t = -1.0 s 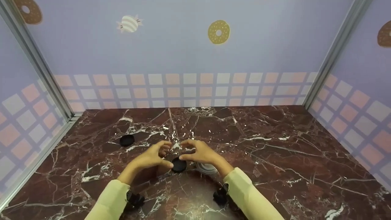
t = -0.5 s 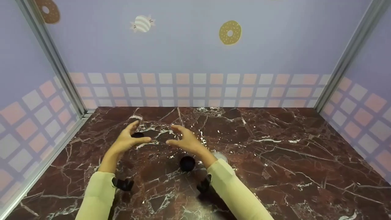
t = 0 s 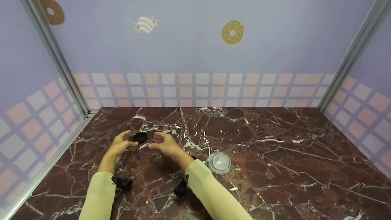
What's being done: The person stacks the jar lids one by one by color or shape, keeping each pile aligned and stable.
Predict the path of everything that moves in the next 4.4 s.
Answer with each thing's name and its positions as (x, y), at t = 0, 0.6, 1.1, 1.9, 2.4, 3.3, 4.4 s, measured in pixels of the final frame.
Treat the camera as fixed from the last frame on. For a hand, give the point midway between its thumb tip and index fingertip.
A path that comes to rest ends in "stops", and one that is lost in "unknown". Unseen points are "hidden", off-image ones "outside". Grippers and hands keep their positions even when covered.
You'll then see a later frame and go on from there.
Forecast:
black jar lid: (140, 137) (142, 138) (143, 142) (145, 137) (151, 128) (176, 131) (189, 152)
left hand: (131, 134) (135, 137) (135, 139) (138, 134) (142, 126) (168, 131) (185, 151)
right hand: (150, 136) (147, 138) (146, 140) (147, 134) (153, 125) (180, 129) (193, 149)

